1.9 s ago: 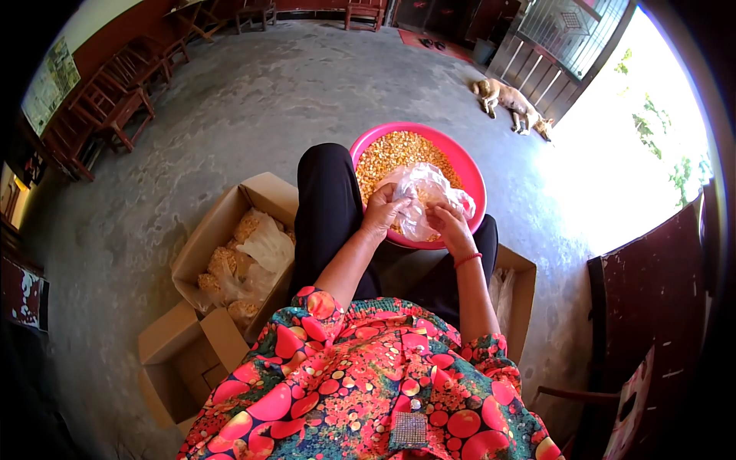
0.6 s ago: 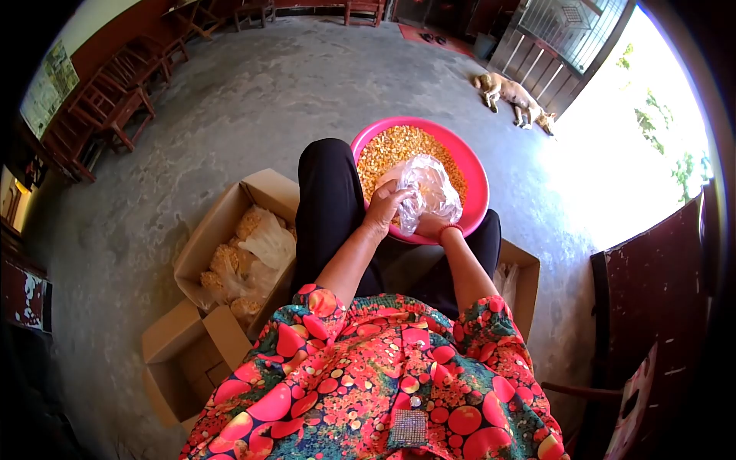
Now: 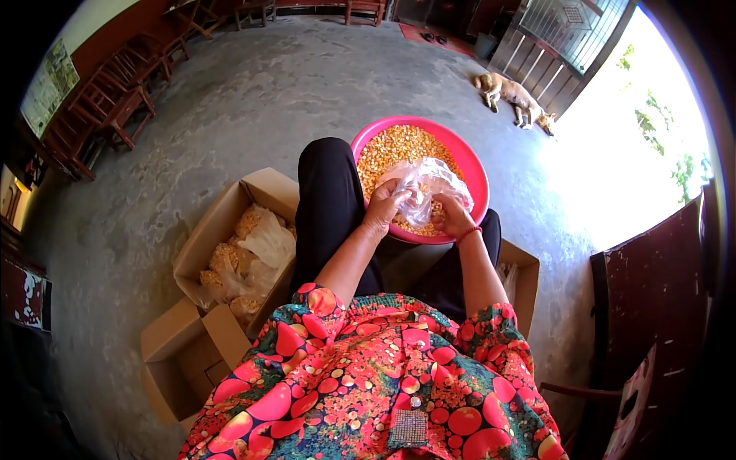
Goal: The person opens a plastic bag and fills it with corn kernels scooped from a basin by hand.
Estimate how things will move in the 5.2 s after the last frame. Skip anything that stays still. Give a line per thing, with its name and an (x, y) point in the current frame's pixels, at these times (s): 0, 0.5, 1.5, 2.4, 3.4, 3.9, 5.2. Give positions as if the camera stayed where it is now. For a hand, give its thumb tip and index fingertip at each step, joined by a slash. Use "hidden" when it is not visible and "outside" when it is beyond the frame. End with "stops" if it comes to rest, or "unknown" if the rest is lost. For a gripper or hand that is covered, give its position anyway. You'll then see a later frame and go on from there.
left hand: (410, 192)/(414, 188) (408, 190)/(413, 188) (406, 189)/(410, 180) (402, 182)/(406, 174) stops
right hand: (433, 196)/(431, 198) (445, 196)/(442, 202) (435, 208)/(432, 202) (414, 229)/(418, 226) (437, 198)/(433, 202) (431, 185)/(427, 177) (436, 221)/(436, 218)

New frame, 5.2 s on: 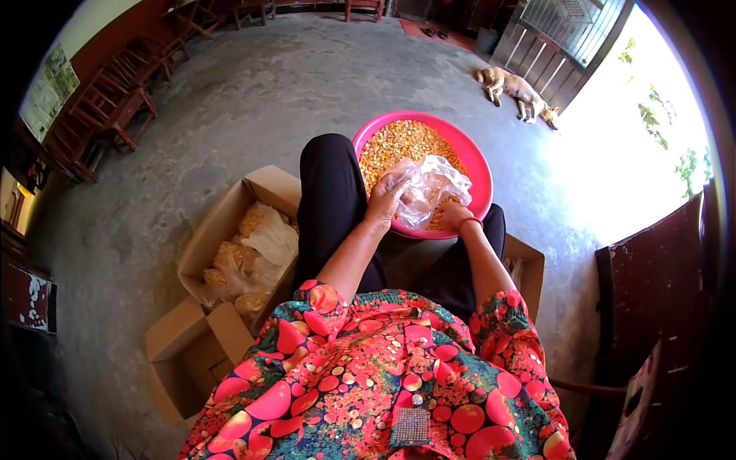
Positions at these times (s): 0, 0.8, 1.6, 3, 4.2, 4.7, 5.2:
right hand: (439, 217)/(440, 213) (424, 224)/(420, 217) (447, 179)/(440, 175) (422, 227)/(426, 224) (449, 187)/(442, 186) (440, 177)/(434, 175) (440, 217)/(439, 215)

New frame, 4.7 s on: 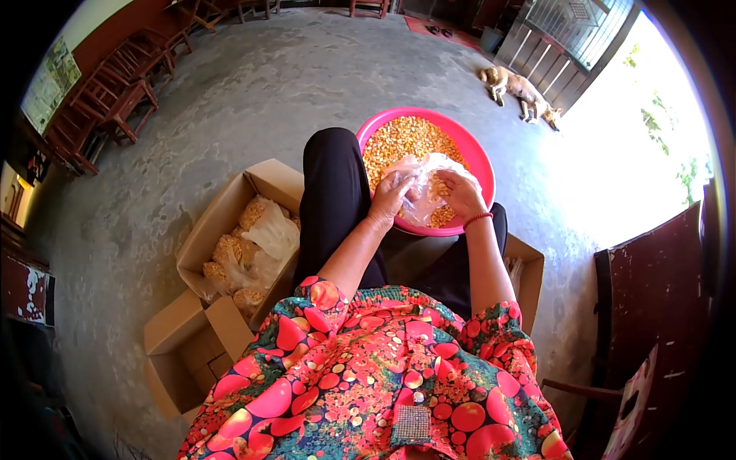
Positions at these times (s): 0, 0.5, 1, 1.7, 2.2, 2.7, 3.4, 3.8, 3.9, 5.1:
right hand: (444, 175)/(437, 172) (443, 214)/(441, 213) (427, 224)/(430, 216) (424, 221)/(428, 220) (451, 185)/(444, 184) (451, 184)/(442, 181) (430, 219)/(433, 218) (429, 224)/(432, 218) (428, 225)/(431, 220) (453, 184)/(446, 184)

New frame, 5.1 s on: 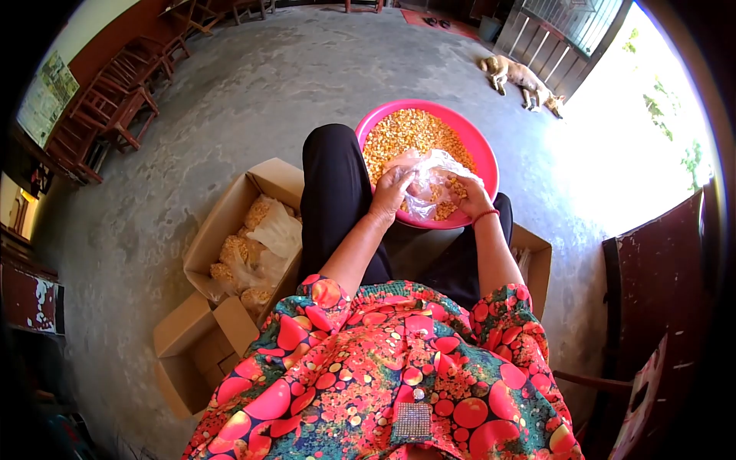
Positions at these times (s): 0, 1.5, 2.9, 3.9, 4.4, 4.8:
clear plastic bag: (429, 179) (430, 180) (430, 181) (420, 172) (412, 130) (427, 157)
left hand: (413, 176)/(417, 162) (412, 172)/(417, 168) (412, 173)/(417, 176) (381, 139)/(395, 141) (358, 75)/(376, 76) (393, 142)/(396, 140)
right hand: (455, 175)/(448, 175) (434, 214)/(437, 212) (453, 177)/(449, 170) (445, 183)/(446, 185) (458, 117)/(459, 116) (468, 176)/(466, 172)

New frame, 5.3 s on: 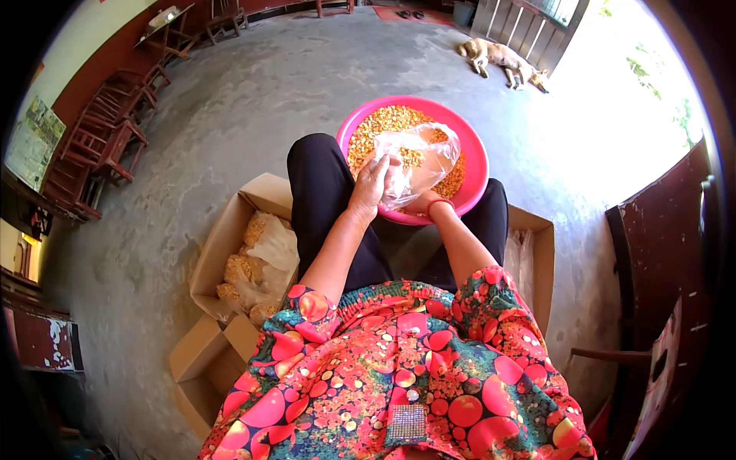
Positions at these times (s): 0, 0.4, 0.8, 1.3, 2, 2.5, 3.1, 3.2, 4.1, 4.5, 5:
clear plastic bag: (416, 161) (414, 162) (408, 161) (401, 166) (410, 172) (410, 176) (403, 177) (402, 178) (406, 177) (397, 174) (406, 177)
left hand: (385, 158)/(395, 162) (393, 163)/(401, 160) (392, 169)/(402, 168) (375, 158)/(391, 169) (368, 157)/(385, 159) (371, 158)/(385, 159) (400, 174)/(393, 160) (397, 179)/(394, 167) (391, 172)/(389, 163) stops
right hand: (399, 202)/(397, 192) (410, 193)/(405, 188) (454, 166)/(449, 170) (411, 147)/(403, 142) (432, 203)/(428, 200) (454, 187)/(457, 197) (436, 197)/(436, 194) (430, 204)/(430, 199) (452, 161)/(448, 166) (420, 170)/(416, 177) (425, 158)/(422, 151)

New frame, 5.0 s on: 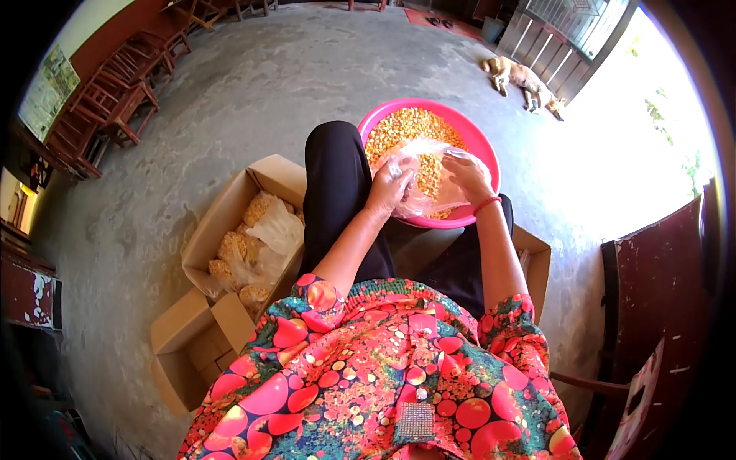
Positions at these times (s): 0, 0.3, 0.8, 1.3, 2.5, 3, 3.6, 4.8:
clear plastic bag: (423, 178) (426, 175) (416, 176) (413, 177) (438, 181) (436, 189) (444, 188) (442, 199)
left hand: (413, 171)/(413, 162) (424, 175)/(422, 165) (415, 168)/(422, 175) (415, 172)/(421, 174) (429, 143)/(431, 143) (422, 166)/(432, 164) (429, 171)/(445, 171) (426, 182)/(438, 187)
right hand: (444, 163)/(441, 156) (467, 160)/(455, 167) (441, 184)/(440, 173) (438, 200)/(435, 198) (467, 183)/(472, 185) (465, 153)/(464, 152) (454, 185)/(451, 165) (445, 149)/(440, 153)

